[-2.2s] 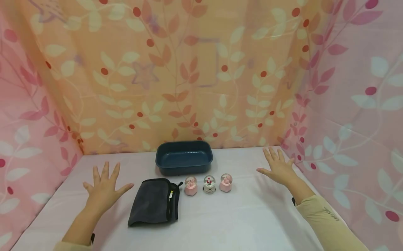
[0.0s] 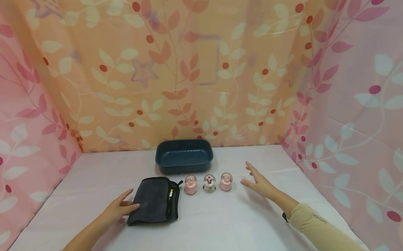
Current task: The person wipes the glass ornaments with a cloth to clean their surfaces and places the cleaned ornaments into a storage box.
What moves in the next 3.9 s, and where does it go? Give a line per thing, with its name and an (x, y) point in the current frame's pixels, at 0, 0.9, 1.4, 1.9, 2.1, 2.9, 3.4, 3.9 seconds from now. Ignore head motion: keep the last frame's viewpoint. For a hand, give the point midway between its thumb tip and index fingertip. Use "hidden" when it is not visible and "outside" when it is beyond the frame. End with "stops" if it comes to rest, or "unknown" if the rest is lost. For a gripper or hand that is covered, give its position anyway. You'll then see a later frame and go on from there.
dark gray cleaning cloth: (154, 201) (158, 199) (161, 200) (161, 198) (159, 196) (157, 189) (161, 184) (165, 180)
pink-based snow globe: (226, 182) (226, 182) (226, 182) (226, 182) (227, 182) (230, 177) (227, 172) (222, 167)
left hand: (134, 198) (147, 195) (149, 196) (150, 195) (149, 193) (145, 185) (149, 179) (152, 176)
right hand: (244, 172) (232, 182) (226, 185) (225, 185) (225, 185) (229, 180) (226, 173) (223, 165)

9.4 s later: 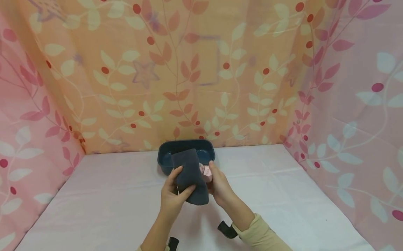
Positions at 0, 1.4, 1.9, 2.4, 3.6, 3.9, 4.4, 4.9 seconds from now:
dark gray cleaning cloth: (190, 176) (179, 178) (187, 182) (185, 182) (185, 178) (184, 178) (183, 177) (179, 178)
pink-based snow globe: (205, 173) (204, 174) (202, 176) (200, 177) (200, 172) (201, 171) (210, 168) (213, 169)
left hand: (188, 177) (170, 168) (181, 169) (179, 172) (179, 170) (176, 171) (174, 170) (171, 171)
right hand: (202, 166) (204, 170) (198, 176) (196, 177) (199, 172) (196, 173) (207, 168) (209, 167)

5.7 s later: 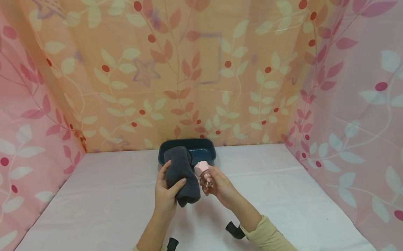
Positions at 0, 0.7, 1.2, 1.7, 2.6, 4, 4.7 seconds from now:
left hand: (178, 171) (185, 171) (179, 170) (172, 167) (184, 171) (187, 172) (179, 173)
right hand: (204, 170) (199, 173) (199, 174) (202, 173) (198, 176) (196, 176) (199, 178)

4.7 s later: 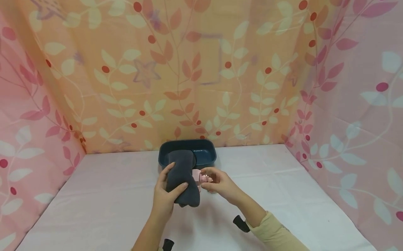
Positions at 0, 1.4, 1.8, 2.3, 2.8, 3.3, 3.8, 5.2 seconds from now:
right hand: (200, 180) (201, 171) (196, 174) (197, 176) (199, 176) (197, 173) (200, 177) (202, 176)

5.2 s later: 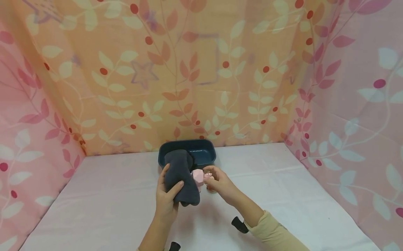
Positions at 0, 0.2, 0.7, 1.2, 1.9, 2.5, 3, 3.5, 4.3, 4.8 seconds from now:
dark gray cleaning cloth: (181, 176) (186, 176) (182, 176) (185, 177) (181, 174) (186, 179) (189, 177) (174, 182) (153, 192) (152, 191)
pink-based snow globe: (202, 177) (203, 177) (200, 175) (202, 177) (204, 174) (206, 180) (206, 179) (204, 173) (209, 151) (206, 149)
left hand: (176, 174) (182, 172) (177, 174) (181, 172) (177, 172) (181, 174) (185, 174) (166, 175) (145, 183) (143, 182)
right hand: (201, 176) (197, 179) (198, 177) (196, 178) (203, 172) (204, 175) (202, 174) (206, 169) (207, 146) (202, 145)

